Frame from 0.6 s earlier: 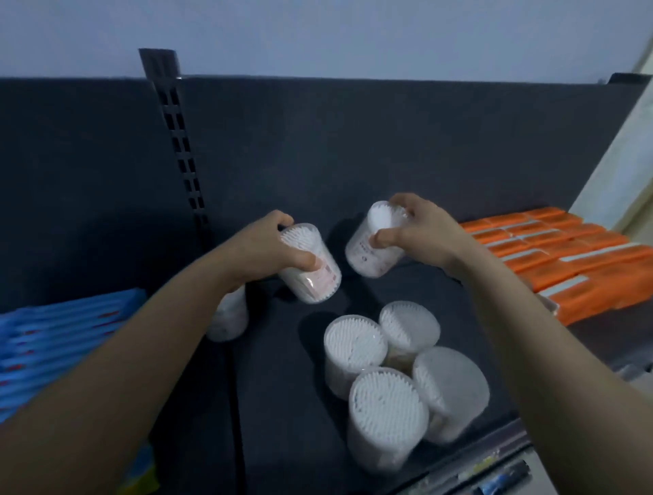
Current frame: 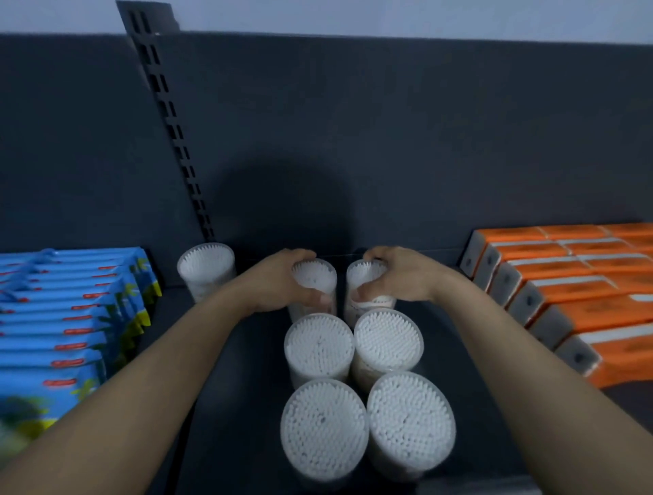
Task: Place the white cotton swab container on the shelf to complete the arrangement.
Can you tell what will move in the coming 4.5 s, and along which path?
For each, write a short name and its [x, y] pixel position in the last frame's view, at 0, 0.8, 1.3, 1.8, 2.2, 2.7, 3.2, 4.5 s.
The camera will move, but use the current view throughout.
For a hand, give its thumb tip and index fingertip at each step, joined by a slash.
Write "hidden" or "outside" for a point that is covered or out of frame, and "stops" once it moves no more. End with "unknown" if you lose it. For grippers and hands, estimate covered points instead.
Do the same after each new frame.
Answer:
white cotton swab container: [313, 287] [299, 317] stops
white cotton swab container: [207, 272] [207, 272] [207, 272] [205, 283] [209, 281] [229, 253] [416, 288] [507, 343]
white cotton swab container: hidden outside outside outside [75, 416] [131, 354] [276, 344] [482, 414]
left hand: [332, 300]/[319, 250] [291, 267]/[287, 244] [34, 347]/[17, 323] [14, 476]/outside [78, 414]/[71, 362] [139, 351]/[121, 305] [280, 316]/[265, 284] [526, 428]/[472, 345]
right hand: [354, 294]/[360, 255] [335, 255]/[347, 225] [131, 293]/[143, 259] [168, 277]/[184, 250] [175, 282]/[209, 248] [184, 231]/[235, 220] [388, 244]/[438, 231] [493, 316]/[500, 300]

